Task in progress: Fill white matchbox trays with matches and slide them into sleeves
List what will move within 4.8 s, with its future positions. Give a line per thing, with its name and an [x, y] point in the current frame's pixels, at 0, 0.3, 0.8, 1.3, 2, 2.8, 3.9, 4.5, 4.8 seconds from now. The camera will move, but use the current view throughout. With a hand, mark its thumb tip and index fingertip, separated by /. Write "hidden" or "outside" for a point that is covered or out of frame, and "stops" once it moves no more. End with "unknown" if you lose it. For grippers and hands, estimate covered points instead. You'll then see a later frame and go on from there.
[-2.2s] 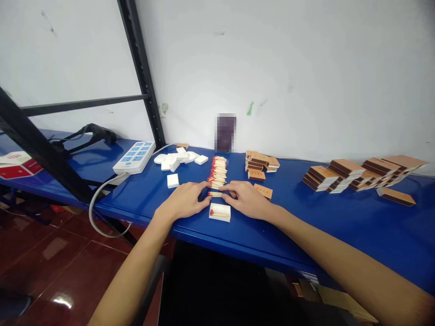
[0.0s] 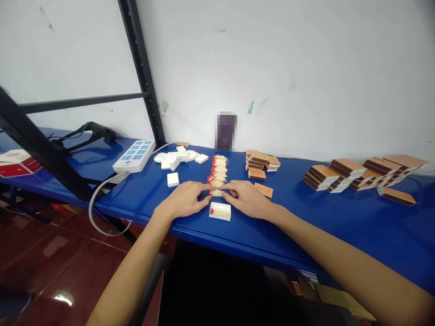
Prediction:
left hand: [211, 197]/[217, 190] [211, 196]/[217, 187] [212, 195]/[214, 191] [213, 195]/[214, 190] [212, 196]/[215, 191] [209, 188]/[213, 192] [220, 196]/[214, 197] stops

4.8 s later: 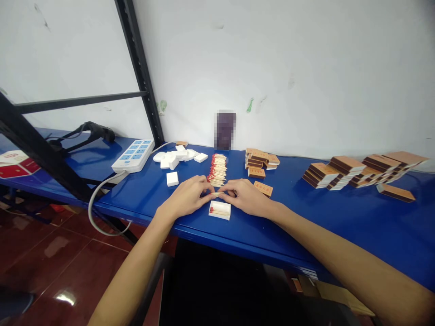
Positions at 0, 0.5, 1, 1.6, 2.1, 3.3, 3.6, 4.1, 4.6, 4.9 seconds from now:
small bunch of red-tipped matches: [216, 195] [217, 194] [217, 193] [217, 192] [217, 193] [219, 202] [220, 202] [220, 206] stops
left hand: [217, 195]/[213, 196] [217, 194]/[211, 197] [218, 194]/[211, 196] [214, 192]/[211, 195] [217, 193]/[211, 196] [216, 205]/[219, 208] [215, 200]/[219, 205] [223, 202]/[220, 202] [220, 203]/[217, 208] [210, 185]/[211, 190]
right hand: [219, 195]/[218, 197] [220, 194]/[221, 197] [221, 194]/[223, 196] [220, 193]/[222, 196] [221, 193]/[222, 196] [223, 207]/[227, 213] [224, 205]/[224, 208] [223, 203]/[225, 205] [223, 206]/[226, 206] [228, 190]/[224, 190]

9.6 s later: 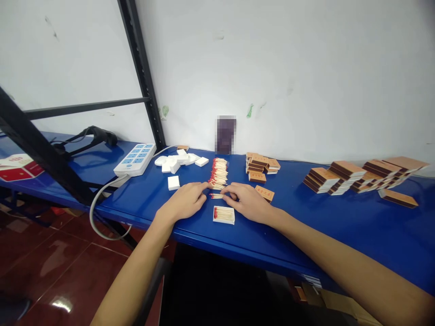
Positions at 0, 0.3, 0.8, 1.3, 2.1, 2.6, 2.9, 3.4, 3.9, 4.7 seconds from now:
left hand: [204, 194]/[215, 188] [205, 195]/[215, 189] [208, 197]/[217, 193] [206, 195]/[216, 188] [207, 194]/[214, 190] [207, 195]/[216, 189] [210, 196]/[218, 193] [216, 198]/[220, 197] stops
right hand: [225, 197]/[222, 199] [225, 197]/[222, 199] [224, 198]/[221, 196] [224, 198]/[220, 196] [225, 197]/[219, 191] [224, 197]/[218, 192] [225, 197]/[219, 192] [224, 198]/[220, 199] stops

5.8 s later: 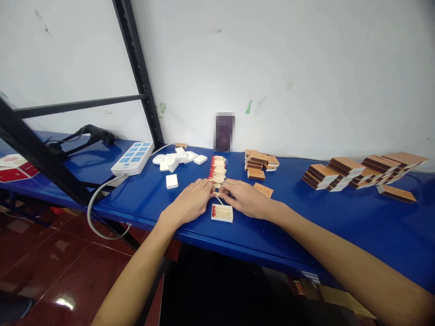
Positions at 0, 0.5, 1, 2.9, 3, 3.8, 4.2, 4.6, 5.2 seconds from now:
small bunch of red-tipped matches: [217, 193] [219, 194] [222, 208] [224, 214] [224, 214] hidden hidden hidden hidden
single wooden match: hidden hidden hidden [263, 313] [266, 302] [231, 187] [223, 204] [222, 205] hidden
left hand: [214, 195]/[211, 197] [215, 195]/[214, 199] [214, 206]/[215, 213] [215, 204]/[215, 208] [215, 204]/[215, 208] [219, 204]/[219, 210] [224, 224]/[219, 208] [225, 221]/[222, 205] [224, 218]/[223, 206]
right hand: [221, 195]/[224, 199] [222, 197]/[227, 202] [231, 210]/[232, 216] [266, 294]/[269, 300] [270, 284]/[269, 289] [234, 194]/[223, 187] [225, 201]/[226, 203] [223, 202]/[224, 205] [227, 204]/[227, 205]

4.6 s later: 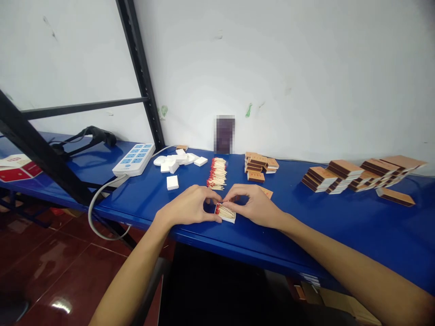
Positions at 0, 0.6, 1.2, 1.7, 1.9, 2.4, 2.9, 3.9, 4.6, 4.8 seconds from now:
left hand: [225, 222]/[222, 206] [224, 219]/[223, 207] [213, 193]/[216, 189] [207, 191]/[212, 188] [208, 193]/[213, 188] [210, 194]/[215, 188] stops
right hand: [223, 203]/[224, 206] [227, 205]/[227, 207] [229, 194]/[225, 195] [233, 193]/[220, 191] [233, 193]/[219, 190] [232, 191]/[221, 189] [232, 192]/[220, 189] [233, 192]/[220, 189] [233, 192]/[216, 185] [232, 191]/[216, 185]

